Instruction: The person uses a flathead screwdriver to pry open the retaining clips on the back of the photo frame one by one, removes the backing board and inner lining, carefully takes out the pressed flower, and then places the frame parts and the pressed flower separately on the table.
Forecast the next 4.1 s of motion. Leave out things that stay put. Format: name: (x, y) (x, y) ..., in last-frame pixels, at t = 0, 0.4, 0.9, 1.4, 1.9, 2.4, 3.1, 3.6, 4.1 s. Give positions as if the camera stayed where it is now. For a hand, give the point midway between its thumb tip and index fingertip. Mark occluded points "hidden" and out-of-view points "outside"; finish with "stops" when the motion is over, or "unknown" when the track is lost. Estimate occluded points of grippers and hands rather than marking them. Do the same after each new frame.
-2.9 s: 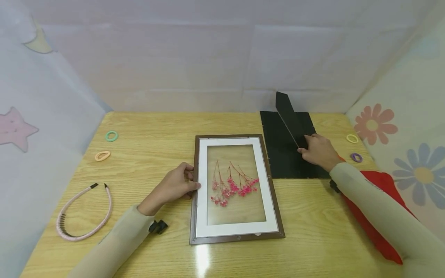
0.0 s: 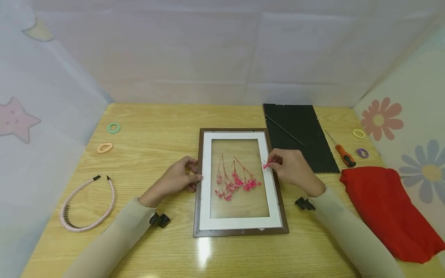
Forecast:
small pink pressed flower sprig: (264, 163) (288, 162) (293, 183) (292, 187) (293, 189) (293, 189) hidden hidden hidden
pink pressed flower sprig: (249, 178) (249, 178) (249, 178) (249, 178) (249, 178) (249, 178) (249, 178) (247, 178) (249, 169)
right hand: (263, 165) (289, 168) (294, 187) (294, 191) (296, 190) (271, 170) (250, 185) (250, 184) (251, 177)

